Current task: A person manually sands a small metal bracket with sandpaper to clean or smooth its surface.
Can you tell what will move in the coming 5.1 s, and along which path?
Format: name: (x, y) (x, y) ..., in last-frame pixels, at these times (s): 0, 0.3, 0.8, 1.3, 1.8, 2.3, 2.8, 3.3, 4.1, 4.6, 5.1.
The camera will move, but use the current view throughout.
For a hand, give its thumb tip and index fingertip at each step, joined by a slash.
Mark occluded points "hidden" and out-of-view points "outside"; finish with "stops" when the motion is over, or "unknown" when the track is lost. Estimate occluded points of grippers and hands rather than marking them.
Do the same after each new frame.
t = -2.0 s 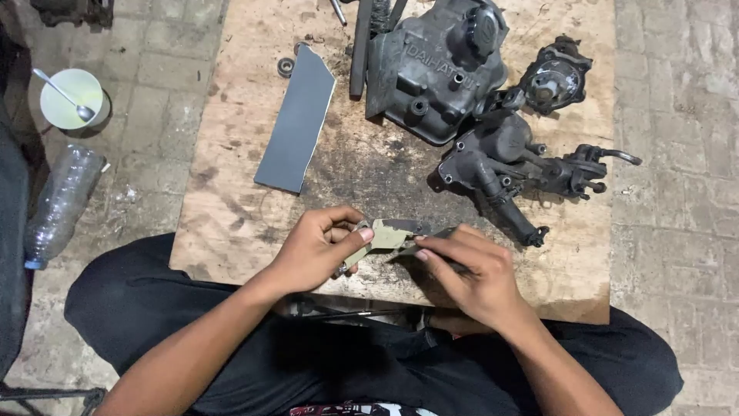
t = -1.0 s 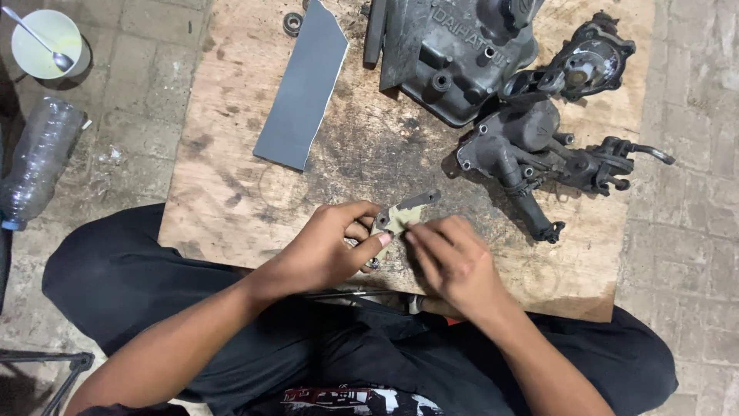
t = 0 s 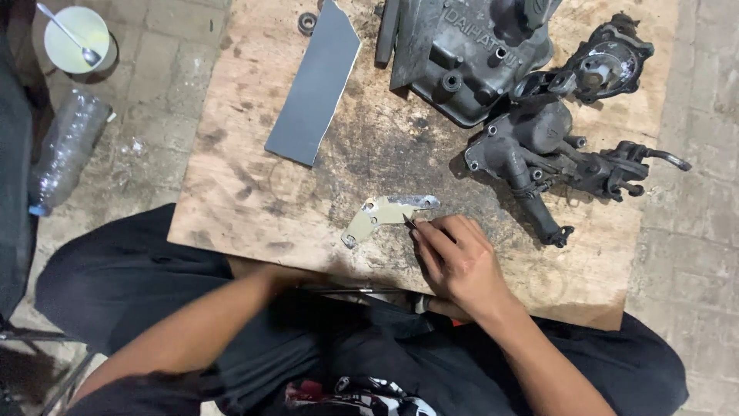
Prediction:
small metal bracket with beige gasket: (383, 213) (383, 213) (383, 213) (383, 213) (389, 209) (402, 206) (408, 201) stops
long sandpaper sheet, grey with yellow back: (313, 86) (313, 86) (313, 86) (313, 86) (313, 86) (313, 86) (316, 74) (383, 249) (392, 288) (395, 282) (365, 311)
silver cutter blade: (409, 221) (406, 220) (402, 225) (410, 214) (429, 205) (415, 210) (465, 187) (464, 216) stops
left hand: (350, 317)/(344, 311) (350, 315)/(341, 307) (355, 326)/(338, 315) (378, 378)/(341, 375) (348, 252)/(361, 206) (381, 253)/(381, 207) (310, 141)/(281, 109) (386, 228)/(391, 223) (398, 261)/(397, 264) (399, 263)/(383, 259) (305, 160)/(304, 164)
right hand: (416, 231)/(414, 227) (414, 230)/(410, 225) (410, 234)/(407, 227) (424, 231)/(421, 215) (440, 214)/(438, 208) (427, 225)/(422, 221) (471, 197)/(476, 173) (393, 247)/(392, 233) (407, 278)/(402, 259) (402, 271)/(404, 260) (393, 285)/(396, 297)

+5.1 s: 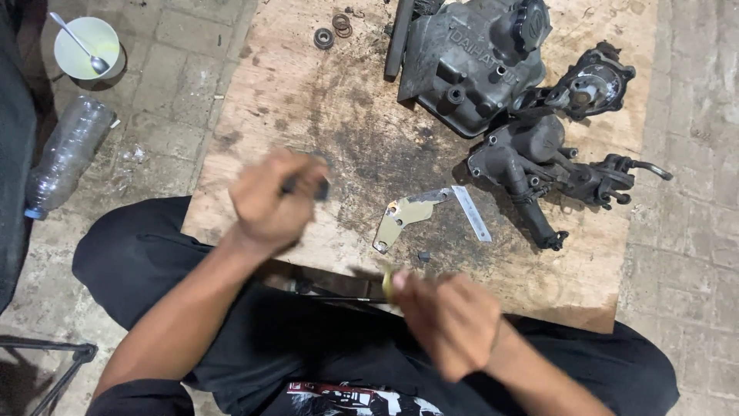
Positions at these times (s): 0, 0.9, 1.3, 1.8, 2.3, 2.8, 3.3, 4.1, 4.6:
long sandpaper sheet, grey with yellow back: (390, 284) (403, 135) (410, 147) stops
small folded piece of sandpaper: (312, 187) (344, 203) (364, 214) (433, 227) (431, 234) (431, 238) (403, 233) (414, 224) (426, 218)
left hand: (322, 165)/(320, 168) (360, 196)/(354, 192) (362, 199)/(367, 191) (410, 221)/(418, 193) (390, 268)/(399, 215) (397, 269)/(393, 220) stops
right hand: (401, 280)/(403, 292) (355, 145)/(366, 128) (411, 171)/(396, 149) (428, 227)/(444, 237) (412, 235)/(420, 228) (415, 245)/(419, 228) (403, 248)/(405, 239) (418, 237)/(418, 239) (431, 227)/(431, 229)

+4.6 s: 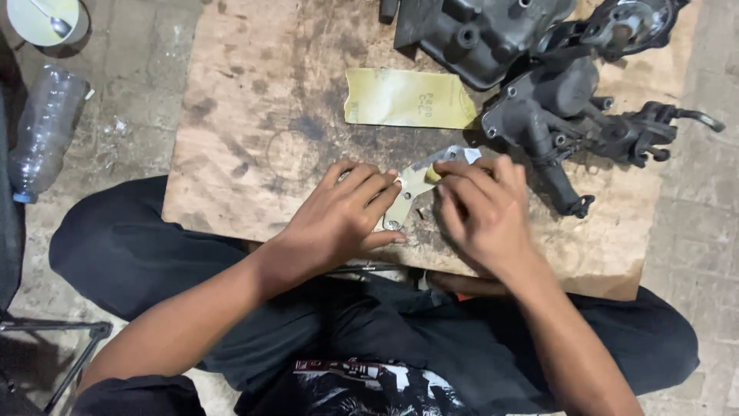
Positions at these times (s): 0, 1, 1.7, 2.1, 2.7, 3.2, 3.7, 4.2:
small folded piece of sandpaper: (434, 174) (403, 206) (436, 171) (402, 200) (413, 193) (403, 205) (415, 190) (429, 185)
right hand: (440, 186)/(440, 188) (407, 217)/(408, 220) (442, 181)/(443, 187) (403, 210)/(405, 216) (417, 208)/(422, 221) (407, 219)/(410, 225) (422, 207)/(423, 218) (433, 198)/(439, 209)

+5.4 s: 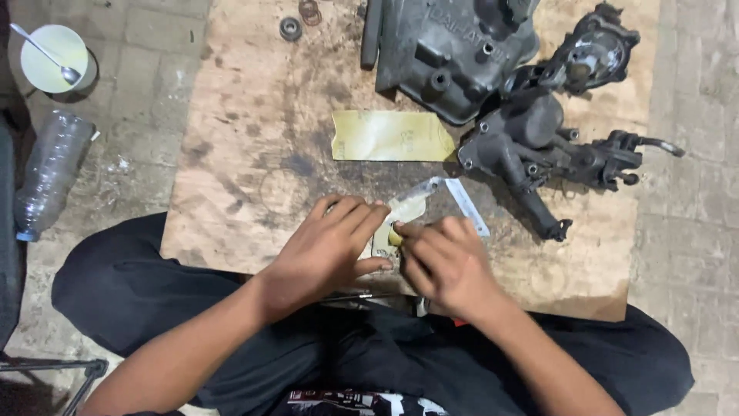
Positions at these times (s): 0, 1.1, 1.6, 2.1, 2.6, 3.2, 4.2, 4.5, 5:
small folded piece of sandpaper: (396, 236) (401, 229) (393, 230) (403, 211) (409, 194) (415, 195) (409, 199) (407, 198) (418, 194)
right hand: (399, 247)/(403, 252) (409, 242)/(410, 248) (397, 242)/(397, 243) (408, 225)/(406, 221) (415, 204)/(415, 205) (422, 205)/(423, 211) (416, 207)/(415, 214) (414, 210)/(415, 218) (426, 205)/(425, 209)

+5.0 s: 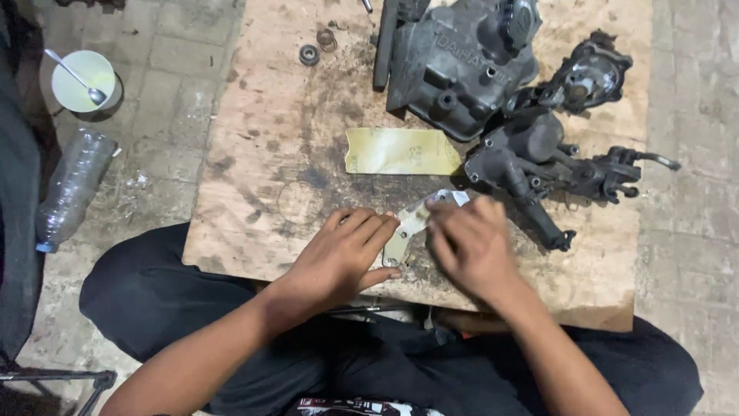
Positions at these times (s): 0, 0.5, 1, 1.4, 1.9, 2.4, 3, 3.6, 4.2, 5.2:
small metal bracket with beige gasket: (410, 223) (410, 220) (410, 219) (413, 218) (410, 220) (410, 217) (405, 231) (406, 231) (406, 232) (398, 240)
small folded piece of sandpaper: (424, 211) (445, 207) (459, 211) (457, 219) (453, 211) (451, 205) (431, 204) (444, 199) (419, 213) (404, 234)
left hand: (398, 274)/(398, 221) (408, 275)/(402, 222) (408, 275)/(404, 228) (408, 270)/(407, 227) (403, 254)/(388, 217) (399, 239)/(389, 211) (389, 234)/(392, 232) (394, 262)/(396, 237) (403, 281)/(396, 229) (403, 279)/(394, 223)
right hand: (431, 222)/(430, 226) (457, 219)/(452, 225) (477, 220)/(470, 214) (478, 214)/(467, 200) (462, 218)/(457, 214) (465, 215)/(456, 201) (444, 213)/(429, 199) (456, 208)/(440, 194) (436, 225)/(419, 205) (427, 248)/(402, 230)

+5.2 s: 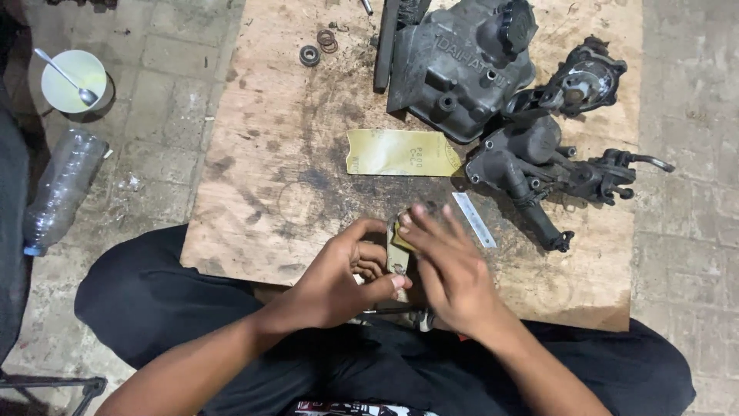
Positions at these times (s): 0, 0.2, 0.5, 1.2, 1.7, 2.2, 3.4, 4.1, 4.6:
small folded piece of sandpaper: (403, 237) (423, 208) (423, 212) (423, 214) (405, 227) (407, 229) (422, 206) (412, 215) (407, 222)
right hand: (426, 251)/(401, 233) (442, 226)/(420, 210) (441, 228)/(422, 210) (441, 230)/(422, 214) (425, 243)/(401, 228) (425, 247)/(414, 227) (438, 229)/(427, 209) (435, 237)/(417, 224) (424, 245)/(407, 232)

